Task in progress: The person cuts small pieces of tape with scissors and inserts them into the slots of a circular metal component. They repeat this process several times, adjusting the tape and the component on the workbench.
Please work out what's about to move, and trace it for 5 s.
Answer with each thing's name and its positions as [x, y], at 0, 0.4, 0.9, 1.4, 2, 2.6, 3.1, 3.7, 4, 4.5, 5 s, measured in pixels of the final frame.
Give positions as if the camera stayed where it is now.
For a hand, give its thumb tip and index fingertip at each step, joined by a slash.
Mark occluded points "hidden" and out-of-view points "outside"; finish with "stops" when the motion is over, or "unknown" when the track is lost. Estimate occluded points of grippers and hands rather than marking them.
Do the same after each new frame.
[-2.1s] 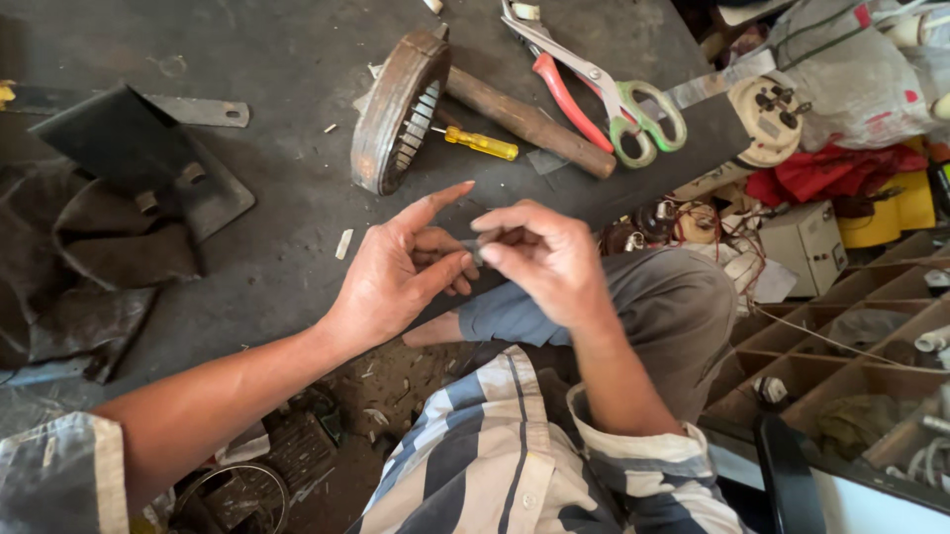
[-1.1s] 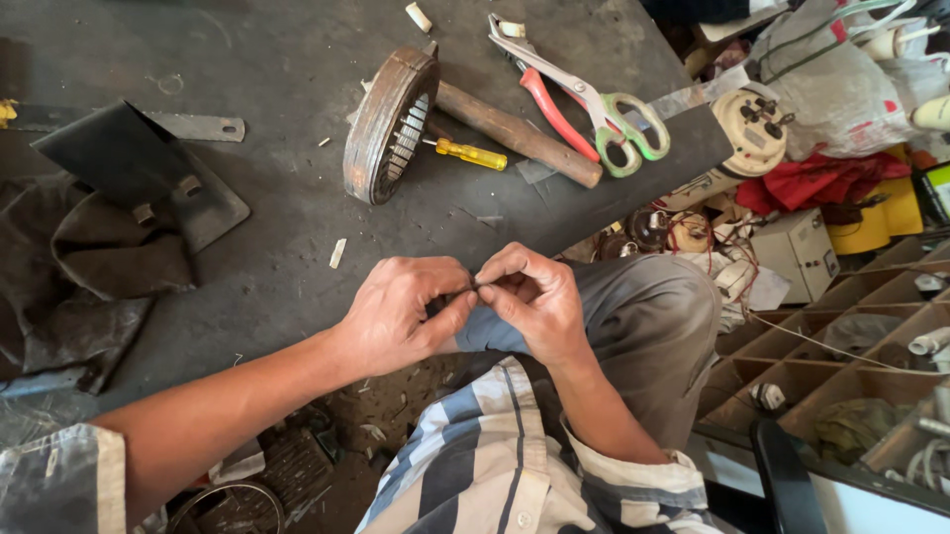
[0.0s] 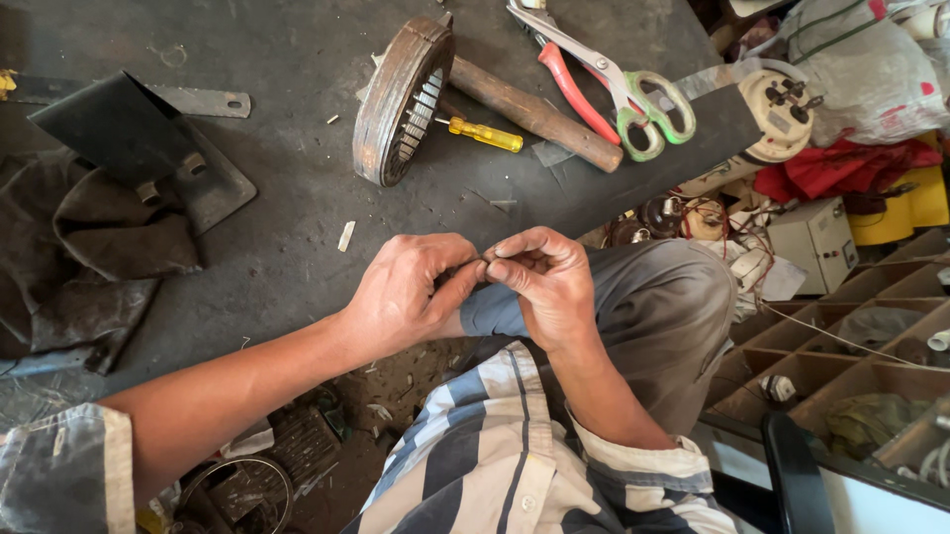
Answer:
right hand: [497, 268]/[504, 252] [496, 266]/[504, 251] [499, 268]/[505, 241] [498, 268]/[506, 243] [496, 268]/[509, 240] [491, 279]/[502, 235] [496, 270]/[502, 231] [499, 259]/[504, 224] [493, 264]/[504, 224] [490, 268]/[506, 233] [491, 268]/[510, 243]

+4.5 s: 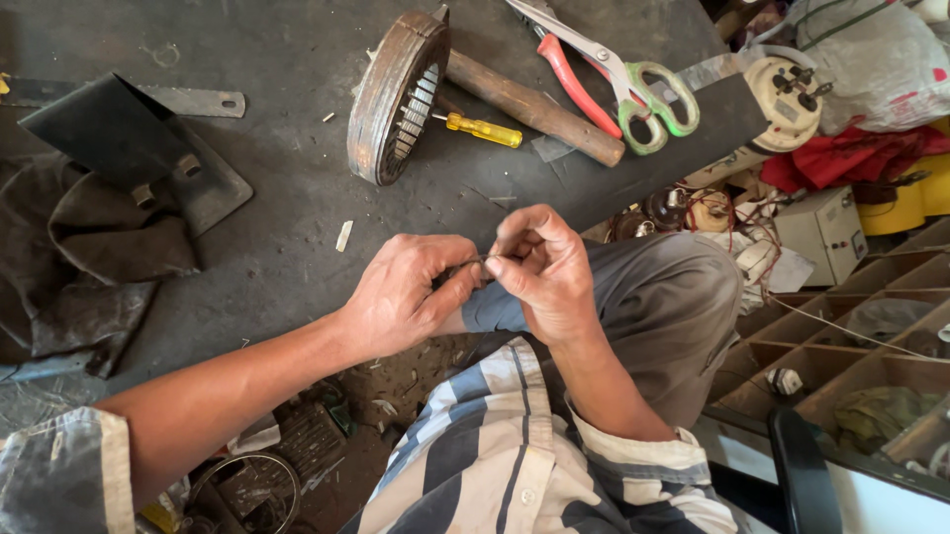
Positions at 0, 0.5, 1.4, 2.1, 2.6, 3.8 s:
green-handled scissors: [616, 71] [616, 71] [616, 71] [619, 73] [623, 69] [659, 344]
small translucent tape piece: [482, 263] [482, 261] [496, 194] [504, 200] stops
left hand: [478, 274]/[460, 280] [479, 274]/[463, 280] [469, 313]/[498, 258] [465, 305]/[515, 238] [462, 312]/[512, 241] [462, 311]/[505, 248]
right hand: [490, 265]/[506, 230] [491, 265]/[510, 239] [512, 185]/[511, 175] [643, 125]/[694, 66] [647, 121]/[700, 56] [692, 299]/[631, 235]

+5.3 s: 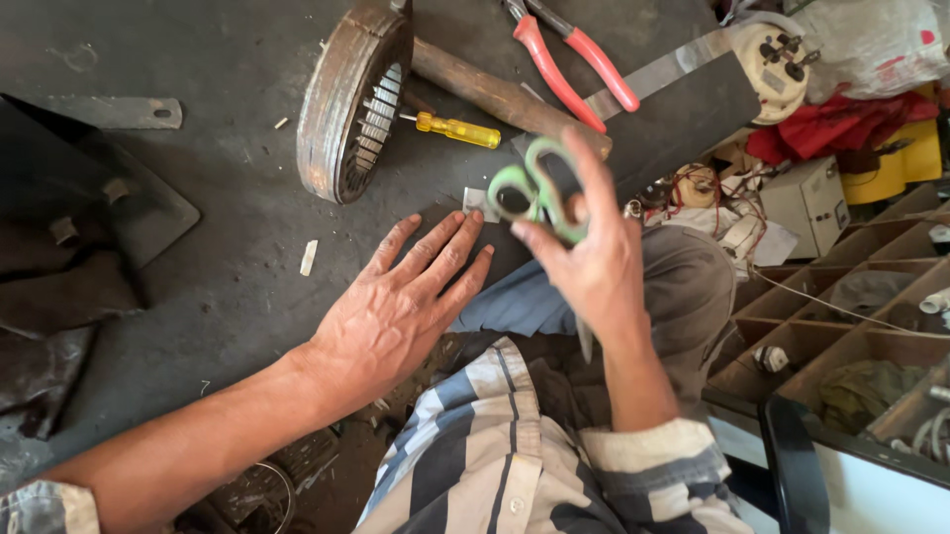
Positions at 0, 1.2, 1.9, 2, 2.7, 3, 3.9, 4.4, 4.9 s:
green-handled scissors: [568, 240] [587, 253] [566, 272] [560, 277] [552, 274] [544, 287] [542, 327] [587, 235] [574, 244]
left hand: [443, 312]/[480, 244] [443, 310]/[485, 246] [444, 323]/[488, 251] [444, 322]/[485, 253] [437, 318]/[479, 245] [440, 341]/[481, 229] [430, 336]/[488, 228] stops
right hand: [520, 227]/[575, 128] [542, 232]/[597, 138] [531, 273]/[603, 159] [531, 277]/[594, 166] [537, 283]/[564, 178] [522, 297]/[514, 203] [527, 330]/[508, 260] [536, 229]/[594, 134] [522, 238]/[580, 142]

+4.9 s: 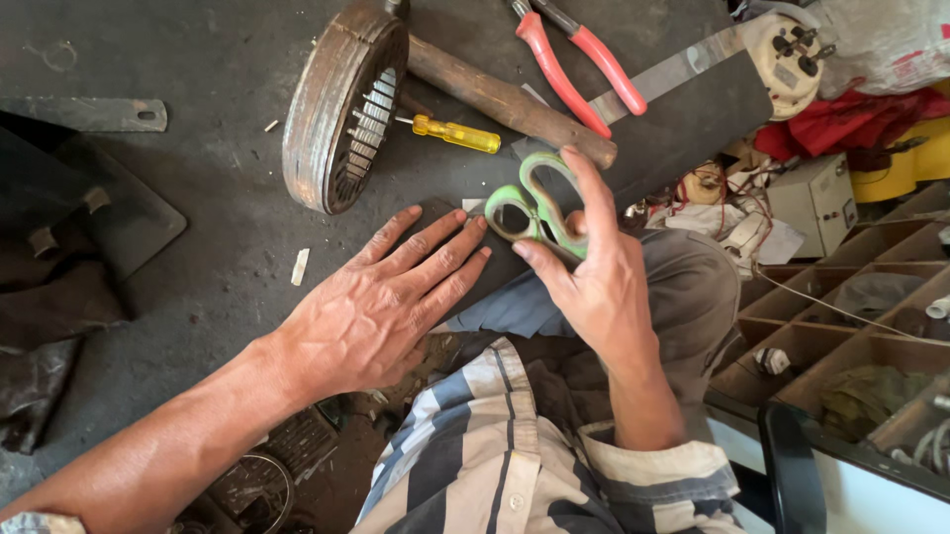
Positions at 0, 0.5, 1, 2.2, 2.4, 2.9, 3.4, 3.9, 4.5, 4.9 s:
green-handled scissors: [572, 252] [569, 225] [570, 229] [575, 227] [572, 224] [573, 231] [568, 182] [553, 43] [564, 57] [564, 57]
small translucent tape piece: [478, 212] [478, 212] [478, 212] [478, 212] [478, 212] [478, 212] [478, 212] [478, 212] [484, 210] [479, 241]
left hand: [422, 335]/[481, 247] [417, 340]/[482, 249] [421, 334]/[477, 247] [421, 335]/[477, 246] [423, 334]/[477, 248] [422, 331]/[478, 246] [420, 333]/[480, 244] [428, 332]/[482, 245] [439, 333]/[491, 245] [446, 250]/[446, 181]
right hand: [519, 243]/[581, 147] [516, 212]/[579, 117] [517, 213]/[579, 119] [520, 221]/[571, 123] [520, 223]/[571, 125] [518, 230]/[565, 131] [513, 176]/[551, 67] [532, 54]/outside [507, 218]/[509, 189] [503, 230]/[508, 236]

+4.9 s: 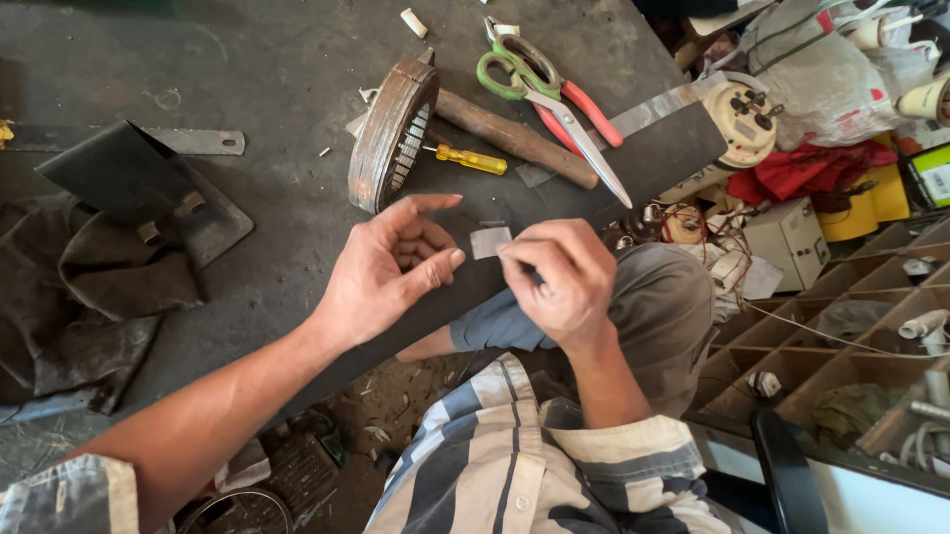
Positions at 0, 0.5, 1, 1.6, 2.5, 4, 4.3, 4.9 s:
small translucent tape piece: [491, 242] [471, 257] [473, 256] [459, 262] [452, 261] [447, 168] [433, 165] [427, 162]
left hand: [459, 261]/[459, 205] [454, 262]/[463, 205] [451, 266]/[459, 197] [447, 267]/[458, 193] [436, 268]/[458, 199] [393, 193]/[305, 86] [389, 197]/[357, 104] [393, 198]/[369, 116]
right hand: [507, 246]/[512, 247] [488, 269]/[488, 234] [481, 266]/[482, 245] [477, 265]/[477, 252] [468, 268]/[467, 251] [444, 181]/[443, 155] [430, 175]/[431, 153] [425, 167]/[432, 153]

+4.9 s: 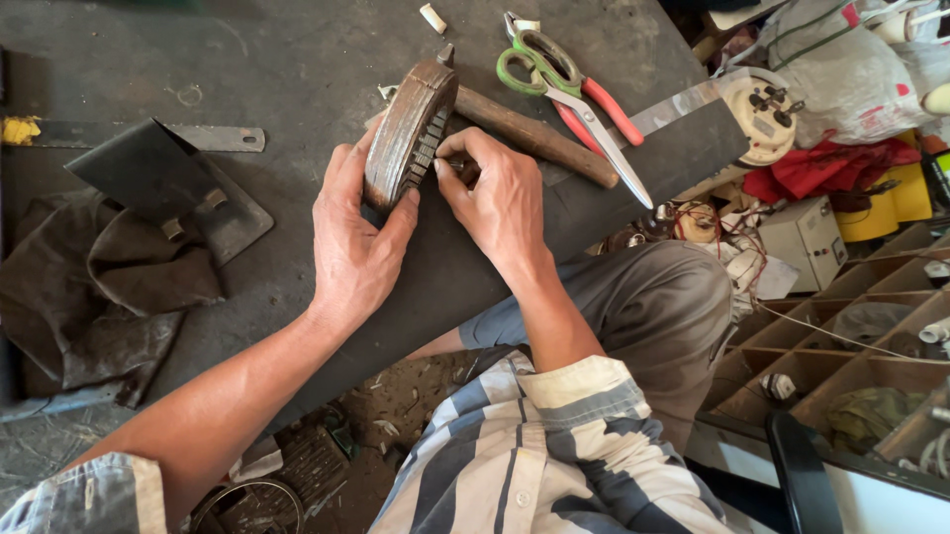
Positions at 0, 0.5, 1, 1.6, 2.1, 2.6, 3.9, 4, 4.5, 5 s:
circular slotted metal stator: [411, 135] [412, 136] [411, 135] [408, 138] [406, 142] [401, 141] [397, 135] [397, 132] [398, 121] [411, 116]
left hand: [409, 196]/[386, 114] [409, 202]/[375, 113] [407, 202]/[386, 122] [406, 204]/[383, 124] [402, 211]/[383, 125] [403, 215]/[367, 118] [399, 212]/[355, 95] [401, 214]/[355, 95] [382, 198]/[338, 72] [384, 184]/[339, 46]
right hand: [439, 164]/[446, 151] [441, 181]/[444, 154] [434, 171]/[441, 150] [437, 177]/[440, 154] [434, 177]/[442, 157] [437, 174]/[443, 148] [434, 162]/[440, 140] [440, 155]/[444, 134] [489, 140]/[485, 118] [501, 201]/[498, 181]

